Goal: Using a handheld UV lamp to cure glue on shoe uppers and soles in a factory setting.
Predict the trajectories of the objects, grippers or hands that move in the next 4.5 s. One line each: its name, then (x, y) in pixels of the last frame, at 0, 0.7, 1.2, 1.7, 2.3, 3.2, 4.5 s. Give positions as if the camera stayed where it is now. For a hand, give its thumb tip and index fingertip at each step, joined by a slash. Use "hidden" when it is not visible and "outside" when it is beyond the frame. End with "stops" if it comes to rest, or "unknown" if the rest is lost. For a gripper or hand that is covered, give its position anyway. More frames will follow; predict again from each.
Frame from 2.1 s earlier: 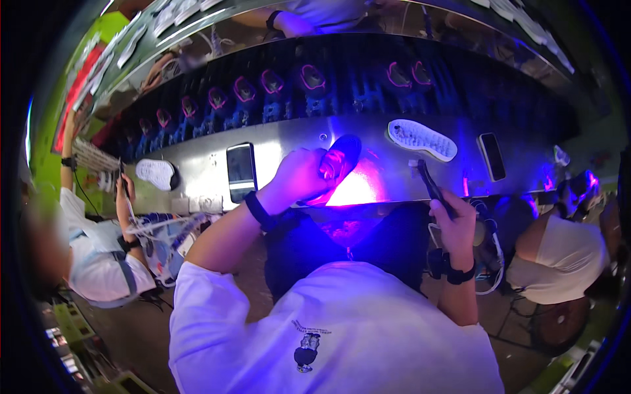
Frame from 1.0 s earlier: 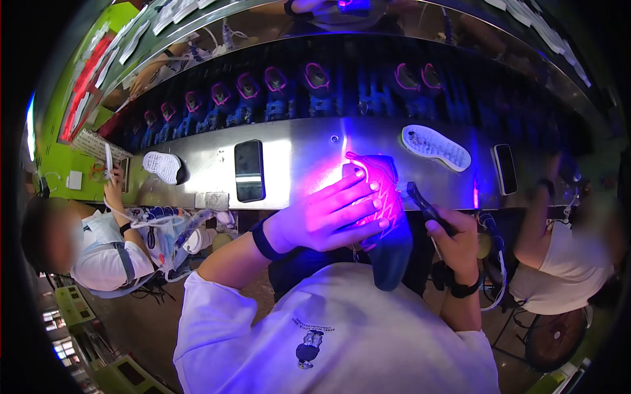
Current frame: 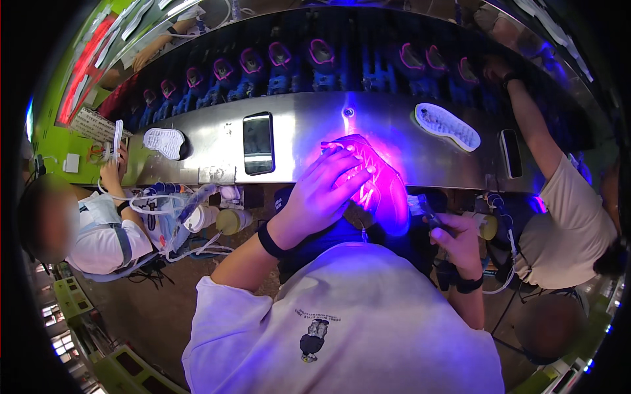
black-handled brush: (430, 214) (434, 199) (427, 174) (426, 188) (424, 206) (440, 185) (442, 180)
dark shoe upper with pink trim: (376, 183) (372, 185) (366, 184) (391, 190) (380, 177) (379, 174) (376, 160)
left hand: (347, 191)/(370, 173) (350, 197)/(357, 170) (360, 222)/(361, 183) (379, 204)/(380, 186) (374, 188)/(372, 173) (357, 159)/(372, 173) (347, 173)/(358, 142)
right hand: (430, 231)/(425, 218) (441, 215)/(441, 198) (428, 194)/(427, 179) (429, 204)/(428, 192) (427, 217)/(423, 206) (451, 203)/(451, 185) (439, 201)/(440, 185)

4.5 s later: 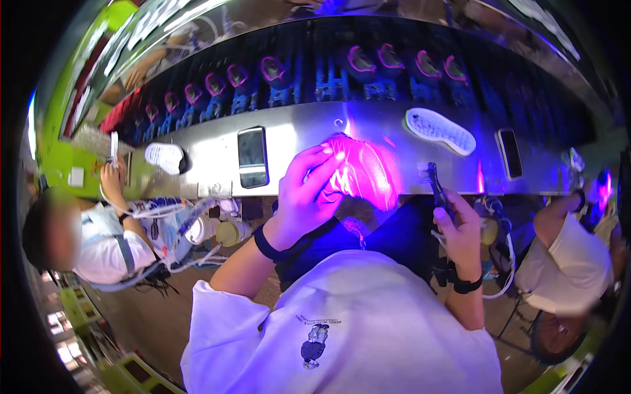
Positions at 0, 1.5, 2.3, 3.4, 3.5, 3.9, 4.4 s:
black-handled brush: (438, 189) (442, 178) (451, 170) (450, 189) (445, 186) (441, 171) (439, 222)
dark shoe upper with pink trim: (363, 173) (307, 60) hidden (289, 70) stops
dark shoe upper with pink trim: (389, 59) (389, 59) (411, 51) (368, 182) (383, 197) (405, 194) (387, 180)
left hand: (337, 187)/(343, 156) (356, 60)/(341, 36) (376, 78)/(366, 38) (368, 198)/(371, 151) (367, 201)/(384, 168) (382, 207)/(401, 198) (374, 195)/(396, 191)
right hand: (434, 211)/(435, 194) (437, 197)/(440, 178) (447, 189)/(451, 174) (450, 208)/(452, 188) (447, 205)/(449, 185) (448, 190)/(450, 170) (439, 237)/(439, 218)

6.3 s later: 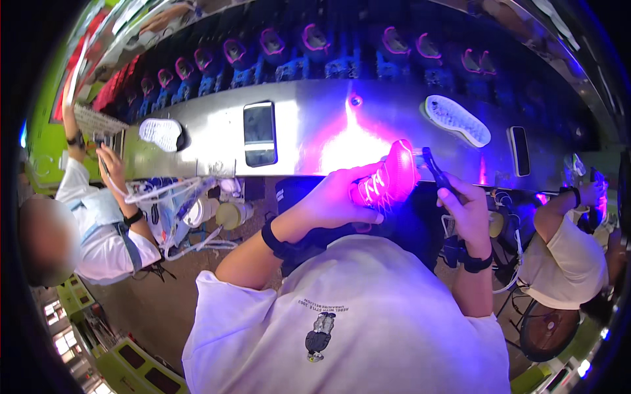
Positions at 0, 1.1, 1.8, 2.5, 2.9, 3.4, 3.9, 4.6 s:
black-handled brush: (437, 172) (435, 180) (450, 200) (440, 174) (437, 178) (448, 176) (455, 200) (460, 172)
dark shoe upper with pink trim: (387, 181) (397, 190) (387, 159) (372, 174) (375, 178) (411, 167) (392, 165) (370, 89)
left hand: (381, 221)/(391, 177) (387, 203)/(394, 183) (383, 153)/(384, 153) (344, 159)/(367, 164) (351, 169)/(389, 193) (398, 158)/(413, 157) (372, 175)/(396, 175) (363, 117)/(360, 70)
right hand: (440, 192)/(439, 172) (436, 199)/(436, 183) (448, 218)/(450, 200) (444, 191)/(445, 168) (435, 193)/(435, 173) (448, 197)/(452, 172) (460, 217)/(465, 187) (456, 195)/(458, 174)

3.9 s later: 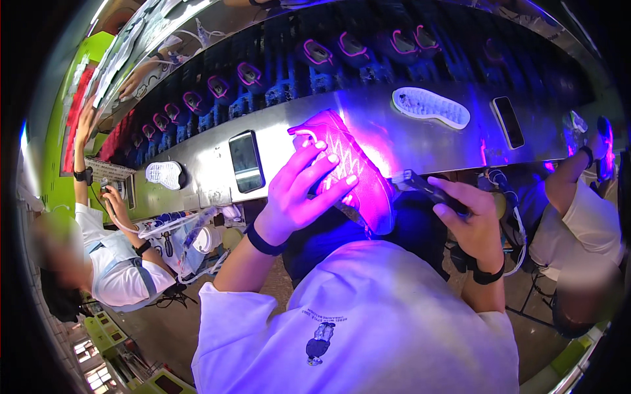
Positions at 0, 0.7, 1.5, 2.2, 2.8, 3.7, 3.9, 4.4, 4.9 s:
black-handled brush: (429, 191) (442, 160) (450, 158) (448, 150) (443, 157) (447, 177) (440, 175) (437, 198) (445, 199)
dark shoe upper with pink trim: (349, 169) (320, 102) (271, 69) stops
dark shoe upper with pink trim: (352, 46) (352, 46) (354, 58) (353, 134) (391, 192) (414, 183) (407, 184) (389, 175) (396, 171)
left hand: (336, 184)/(353, 178) (326, 129)/(312, 86) (362, 54)/(338, 24) (352, 174)/(344, 132) (371, 194)/(386, 172) (393, 198)/(417, 191) (386, 200)/(408, 190) (365, 185)/(387, 170) (371, 180)/(389, 155)
right hand: (439, 207)/(436, 175) (441, 185)/(441, 163) (449, 179)/(450, 158) (450, 169)/(449, 154) (450, 178)/(448, 158) (449, 195)/(445, 180) (445, 191)/(440, 174) (440, 212)/(434, 199) (445, 213)/(443, 199)

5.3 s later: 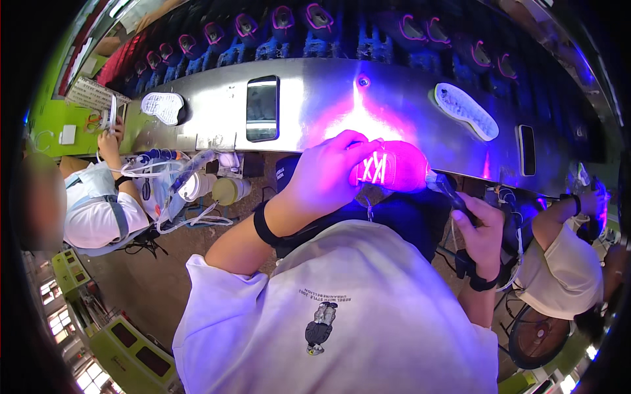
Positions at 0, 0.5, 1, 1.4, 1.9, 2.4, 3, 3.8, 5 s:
black-handled brush: (454, 196) (450, 161) (454, 173) (454, 172) (448, 199) (462, 177) (447, 173) (485, 139) (513, 142)
dark shoe upper with pink trim: (390, 166) (394, 164) (410, 171) (416, 176) (391, 141) (399, 162) (389, 162) (391, 143) (416, 164)
left hand: (360, 174)/(376, 142) (379, 207)/(393, 158) (403, 192)/(408, 160) (410, 186)/(413, 167) (390, 149)/(384, 122) (375, 141)/(390, 148) (369, 154)/(401, 174) (373, 164)/(385, 141) (416, 196)/(441, 206)
right hand: (453, 214)/(455, 194) (447, 181)/(447, 162) (448, 192)/(449, 174) (450, 192)/(453, 175) (446, 217)/(448, 199) (467, 197)/(470, 174) (440, 191)/(445, 168) (482, 159)/(491, 143) (464, 225)/(468, 206)

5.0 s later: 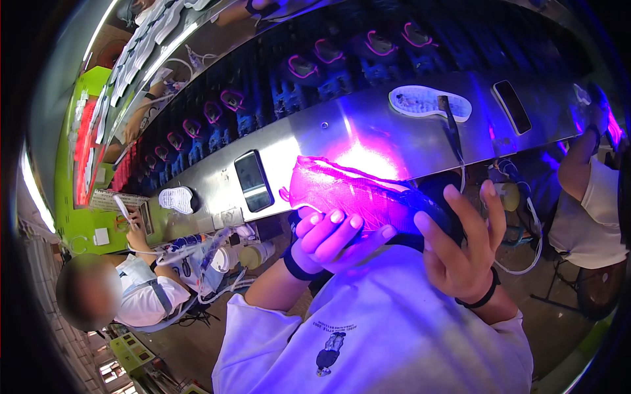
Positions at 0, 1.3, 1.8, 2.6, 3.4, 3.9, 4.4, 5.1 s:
black-handled brush: (452, 123) (465, 119) (464, 128) (456, 167) (471, 151) (478, 143) (473, 145) (481, 147)
dark shoe upper with pink trim: (360, 197) (302, 197) (363, 170) (396, 187) (260, 100) (244, 98) stops
dark shoe upper with pink trim: (328, 52) (328, 52) (328, 52) (328, 52) (328, 52) (328, 52) (328, 52) (311, 71)
left hand: (377, 223)/(393, 228) (327, 225)/(344, 228) (371, 210)/(384, 211) (387, 207)/(418, 222) (291, 105)/(265, 88) (251, 79)/(247, 85) (299, 86)/(275, 60) (317, 80)/(304, 54)
right hand: (433, 233)/(420, 218) (466, 142)/(472, 116) (467, 160)/(464, 131) (464, 192)/(457, 163) (473, 174)/(470, 156) (477, 166)/(474, 152) (472, 165)/(470, 151) (481, 166)/(479, 155)

